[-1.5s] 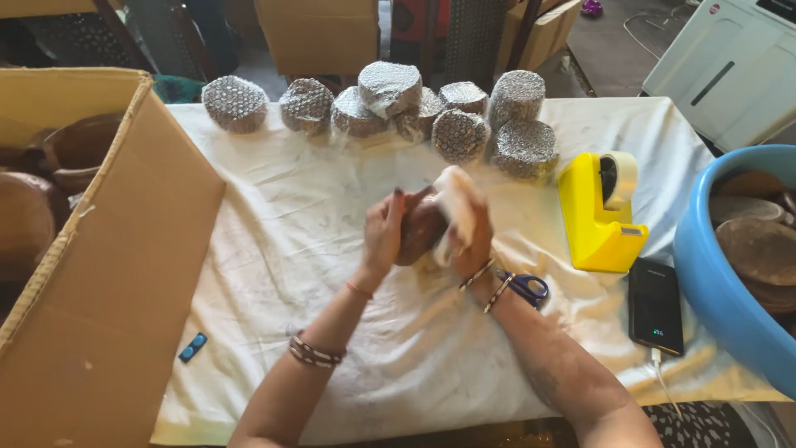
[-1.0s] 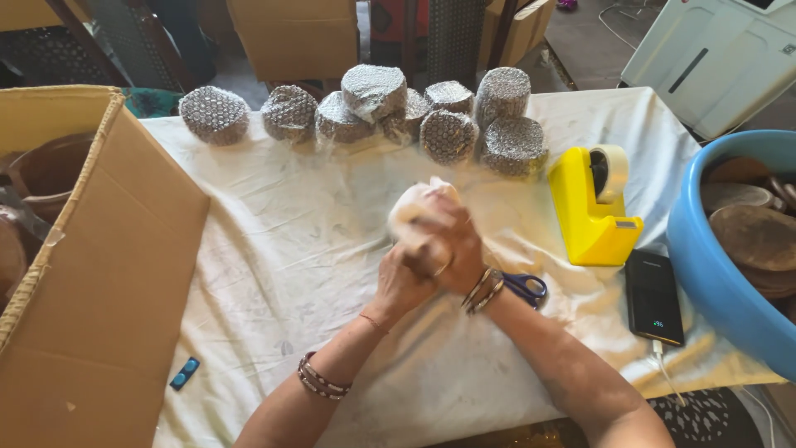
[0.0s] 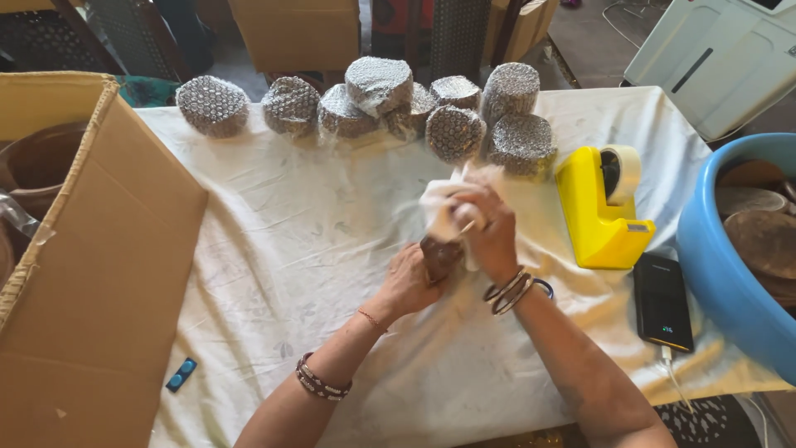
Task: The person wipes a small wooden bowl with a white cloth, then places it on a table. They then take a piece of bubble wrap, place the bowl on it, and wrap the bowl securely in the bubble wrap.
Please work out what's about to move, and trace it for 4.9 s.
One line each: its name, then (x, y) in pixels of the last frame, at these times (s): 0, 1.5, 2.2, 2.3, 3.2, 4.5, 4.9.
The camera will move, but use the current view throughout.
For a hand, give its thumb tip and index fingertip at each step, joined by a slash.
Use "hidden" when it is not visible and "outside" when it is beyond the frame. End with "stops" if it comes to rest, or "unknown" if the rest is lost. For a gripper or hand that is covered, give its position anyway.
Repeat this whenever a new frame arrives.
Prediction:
small brown wooden bowl: (442, 253) (419, 267) hidden hidden (407, 241) (427, 196) (424, 237)
white wiping cloth: (453, 203) (443, 217) (440, 227) (452, 209) (437, 204) (389, 267) (466, 231)
left hand: (449, 277)/(448, 253) (435, 257)/(427, 228) (450, 276)/(451, 255) (446, 279)/(443, 263) (380, 219)/(401, 219) (403, 236)/(402, 221) (392, 228)/(407, 230)
right hand: (467, 208)/(458, 195) (423, 255)/(422, 231) (414, 269)/(409, 248) (436, 236)/(430, 221) (441, 242)/(423, 213) (382, 239)/(384, 216) (427, 209)/(428, 194)

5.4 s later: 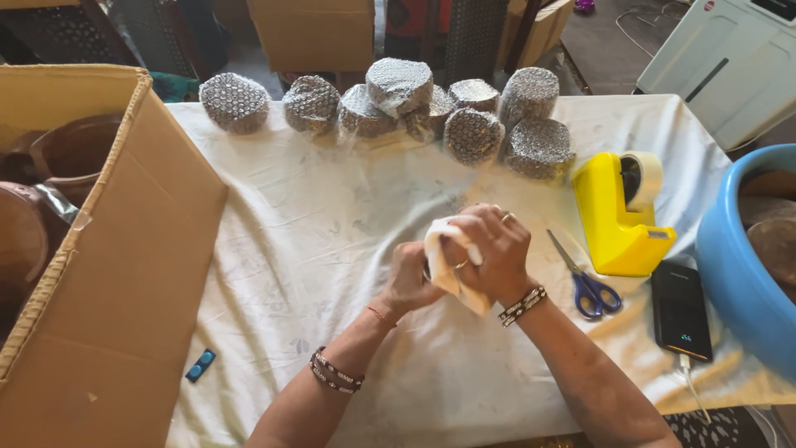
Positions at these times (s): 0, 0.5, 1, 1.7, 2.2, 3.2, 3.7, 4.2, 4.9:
small brown wooden bowl: (430, 265) (431, 245) (444, 221) (455, 231) (425, 217) (459, 250) (464, 276) (433, 216) (385, 214)
white wiping cloth: (453, 259) (456, 262) (477, 237) (489, 236) (453, 262) (481, 237) (474, 245) (471, 238) (475, 212)
left hand: (459, 275)/(450, 253) (478, 284)/(462, 260) (459, 254)/(454, 234) (459, 242)/(465, 223) (443, 233)/(452, 234) (485, 291)/(480, 271) (484, 287)/(476, 265) (434, 225)/(390, 195) (338, 200)/(370, 171)
right hand: (446, 235)/(453, 218) (450, 228)/(442, 213) (452, 218)/(445, 199) (454, 217)/(463, 187) (446, 225)/(444, 195) (479, 207)/(479, 199) (464, 223)/(466, 201) (490, 204)/(470, 199) (447, 239)/(460, 196)

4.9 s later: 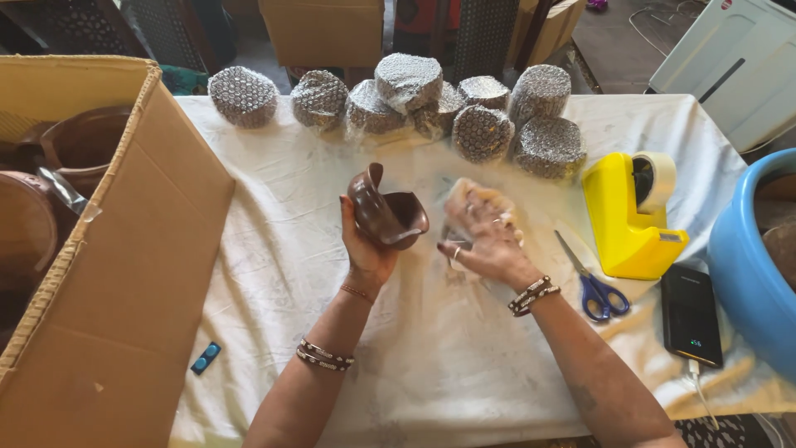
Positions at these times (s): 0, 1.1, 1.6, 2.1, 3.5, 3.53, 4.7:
small brown wooden bowl: (387, 213) (436, 238) (434, 236) (425, 232) (445, 245) (447, 246) (440, 274)
white wiping cloth: (478, 212) (456, 247) (452, 252) (442, 253) (442, 199) (441, 196) (445, 224)
left hand: (340, 197)/(372, 169) (420, 222)/(433, 196) (415, 221)/(431, 197) (404, 217)/(435, 212) (429, 236)/(441, 202) (430, 236)/(441, 204) (425, 236)/(447, 231)
right hand: (449, 239)/(463, 196) (456, 231)/(449, 211) (454, 233)/(446, 218) (441, 242)/(437, 234) (468, 221)/(463, 196) (468, 222)/(463, 197) (455, 239)/(458, 224)

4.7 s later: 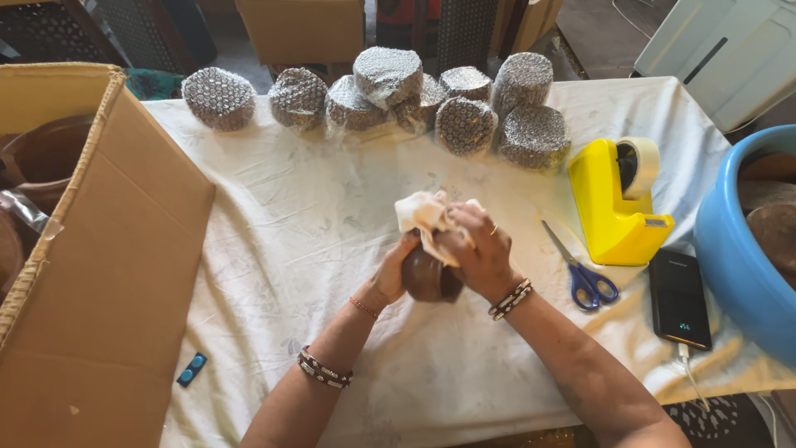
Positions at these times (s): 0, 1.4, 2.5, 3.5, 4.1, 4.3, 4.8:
small brown wooden bowl: (430, 269) (413, 242) (442, 241) (459, 227) (440, 252) (449, 225) (438, 220)
white wiping cloth: (432, 219) (454, 257) (424, 228) (464, 184) (447, 204) (467, 191) (428, 218)
left hand: (414, 231)/(437, 226) (403, 229)/(405, 187) (456, 262)/(443, 245) (457, 258)/(449, 241) (451, 260)/(445, 248) (448, 252)/(435, 228) (446, 254)/(439, 244)
right hand: (442, 233)/(444, 218) (454, 227)/(436, 216) (432, 254)/(431, 228) (483, 195)/(470, 187) (461, 216)/(457, 195) (479, 190)/(467, 183) (436, 235)/(438, 208)

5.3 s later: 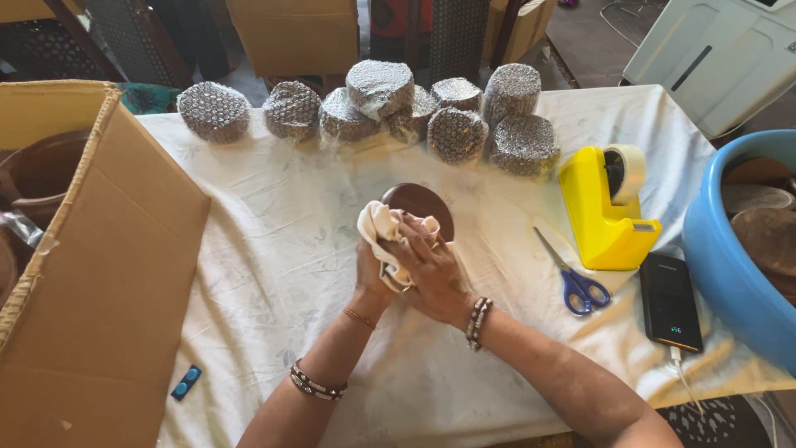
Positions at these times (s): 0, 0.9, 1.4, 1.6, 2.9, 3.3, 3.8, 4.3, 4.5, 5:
small brown wooden bowl: (419, 215) (403, 218) (404, 233) (408, 245) (403, 231) (424, 242) (435, 264) (429, 251) (426, 242) (433, 257)
white wiping cloth: (389, 235) (432, 229) (395, 216) (408, 200) (454, 176) (441, 221) (432, 221) (438, 200) (444, 213) (441, 203)
left hand: (368, 218)/(395, 210) (373, 214)/(411, 204) (358, 214)/(400, 202) (384, 222)/(410, 210) (364, 215)/(401, 203) (415, 250)/(414, 195) (440, 266)/(434, 226) (438, 264)/(416, 205) (436, 260)/(412, 195) (438, 265)/(421, 213)
right hand: (400, 261)/(396, 221) (437, 221)/(440, 209) (423, 247)/(414, 216) (425, 248)/(413, 226) (461, 221)/(452, 187) (441, 231)/(440, 213) (440, 226)/(449, 200) (447, 227)/(456, 193) (450, 230)/(449, 203) (450, 220)/(457, 197)

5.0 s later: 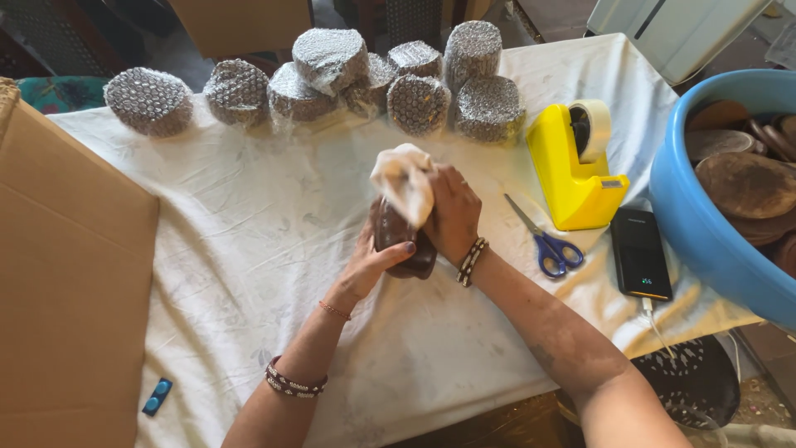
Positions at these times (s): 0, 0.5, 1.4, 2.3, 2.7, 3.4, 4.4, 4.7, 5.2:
small brown wooden bowl: (403, 239) (398, 254) (403, 249) (393, 223) (382, 223) (390, 222) (387, 221) (388, 222) (392, 214)
white wiping cloth: (404, 182) (385, 206) (395, 198) (397, 190) (415, 221) hidden (405, 232) (405, 263) (472, 161)
left hand: (408, 247)/(387, 193) (399, 247)/(408, 217) (401, 246)/(393, 199) (407, 240)/(369, 182) (384, 230)/(370, 176) (393, 237)/(375, 174) (389, 234)/(372, 174) (383, 237)/(375, 175) (352, 208)/(351, 177)
right hand: (415, 199)/(420, 174) (397, 219)/(404, 191) (400, 212)/(408, 180) (401, 223)/(401, 197) (407, 212)/(392, 208) (406, 234)/(402, 221) (408, 231)/(394, 214) (399, 250)/(386, 245) (476, 164)/(472, 153)

